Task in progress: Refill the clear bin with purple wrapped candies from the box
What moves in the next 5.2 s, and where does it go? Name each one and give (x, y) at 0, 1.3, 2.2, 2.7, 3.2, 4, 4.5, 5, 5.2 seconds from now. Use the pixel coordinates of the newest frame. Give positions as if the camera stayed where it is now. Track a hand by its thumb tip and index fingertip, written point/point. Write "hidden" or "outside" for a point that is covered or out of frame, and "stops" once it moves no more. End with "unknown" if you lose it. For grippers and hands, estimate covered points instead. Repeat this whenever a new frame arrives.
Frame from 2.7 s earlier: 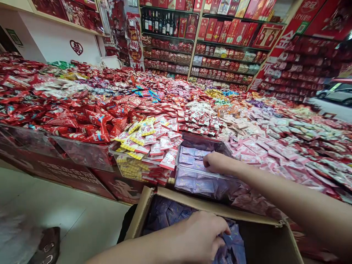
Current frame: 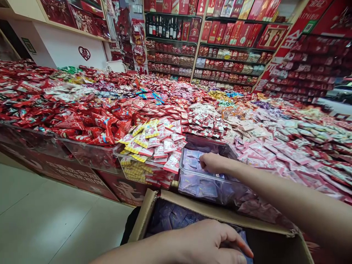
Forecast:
purple wrapped candy: hidden hidden (234, 219) (248, 249) (251, 171) (204, 162) hidden hidden hidden
left hand: outside/(258, 261) outside/(253, 259) (246, 233)/(237, 198) outside/(250, 214) (241, 230)/(237, 201) outside/(265, 254) outside/(259, 257) outside/(251, 261) outside/(249, 263)
right hand: (208, 169)/(204, 170) (190, 179)/(183, 166) (242, 224)/(241, 225) (261, 237)/(255, 244) (262, 171)/(259, 161) (209, 166)/(207, 161) (207, 171)/(203, 160) stops

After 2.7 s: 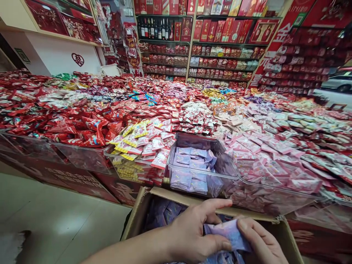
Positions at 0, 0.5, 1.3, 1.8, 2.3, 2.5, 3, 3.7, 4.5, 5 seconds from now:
purple wrapped candy: (228, 235) (228, 163) (196, 159) hidden hidden hidden hidden hidden hidden hidden
left hand: (230, 248)/(230, 203) (218, 217)/(218, 192) (230, 258)/(242, 238) (229, 259)/(238, 242) (226, 261)/(233, 247) (226, 262)/(232, 249) (221, 260)/(231, 252) (222, 262)/(233, 254) (218, 259)/(226, 253) unknown
right hand: (240, 223)/(236, 231) (237, 162)/(235, 153) (200, 162)/(198, 158) (198, 167)/(195, 157) (198, 168)/(194, 157) (199, 167)/(195, 157) (200, 166)/(197, 158) (214, 174)/(211, 172) (198, 177)/(197, 176) (199, 192)/(198, 186)

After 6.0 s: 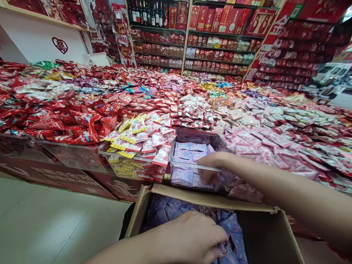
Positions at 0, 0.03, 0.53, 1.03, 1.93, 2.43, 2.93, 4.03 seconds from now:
purple wrapped candy: hidden hidden hidden hidden hidden hidden (226, 226) (242, 228)
left hand: (223, 259)/(225, 248) (223, 259)/(225, 247) (221, 259)/(221, 248) (218, 259)/(220, 247) (208, 259)/(211, 242) (200, 248)/(200, 226) (223, 254)/(224, 214) (239, 225)/(240, 226)
right hand: (204, 189)/(208, 185) (204, 188)/(208, 184) (216, 182)/(210, 168) (215, 183)/(218, 176) (213, 164)/(216, 168) unknown

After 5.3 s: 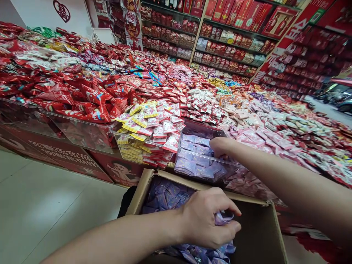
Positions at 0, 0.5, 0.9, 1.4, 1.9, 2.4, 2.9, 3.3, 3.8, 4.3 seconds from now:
purple wrapped candy: (223, 218) (224, 220) (225, 220) (226, 219) (224, 221) (211, 178) (216, 179) (233, 197) (236, 187) (230, 205)
purple wrapped candy: hidden hidden hidden hidden hidden (194, 175) (202, 179) (211, 195) (210, 185) (213, 205)
left hand: (240, 227)/(242, 216) (239, 229)/(242, 220) (239, 230)/(241, 221) (237, 229)/(240, 220) (236, 230)/(239, 221) (215, 174)/(212, 166) (226, 182)/(218, 170) (234, 199)/(238, 196) (227, 197)/(231, 172) (223, 207)/(231, 198)

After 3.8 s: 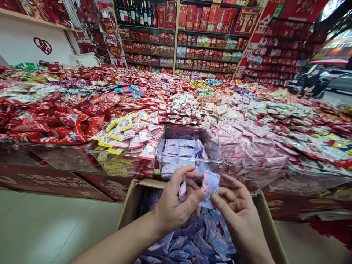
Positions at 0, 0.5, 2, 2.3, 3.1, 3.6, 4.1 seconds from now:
purple wrapped candy: (210, 187) (206, 206) hidden hidden hidden hidden hidden
purple wrapped candy: (183, 190) (192, 209) (193, 215) (181, 193) (195, 199) (203, 214) (206, 220)
left hand: (200, 198)/(200, 173) (201, 209)/(207, 199) (202, 220)/(207, 212) (199, 205)/(199, 178) (205, 208)/(213, 180) (216, 228)/(215, 196) (210, 213)/(210, 204)
right hand: (214, 198)/(220, 178) (220, 210)/(214, 207) (198, 159)/(195, 151) (192, 144)/(195, 144) (201, 200)/(199, 199) (207, 221)/(201, 215) (210, 221)/(206, 221)

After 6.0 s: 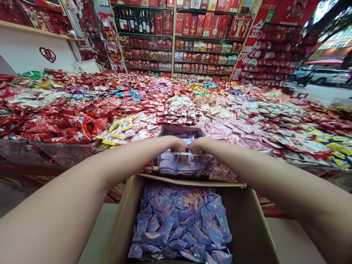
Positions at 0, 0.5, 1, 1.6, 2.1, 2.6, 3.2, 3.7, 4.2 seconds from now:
right hand: (198, 162)/(201, 163) (195, 161)/(197, 160) (198, 148)/(198, 148) (192, 143)/(190, 142) (192, 145)/(190, 146) (192, 146)/(189, 144) (192, 155)/(191, 155) (189, 154)/(188, 154) (189, 155)/(187, 151)

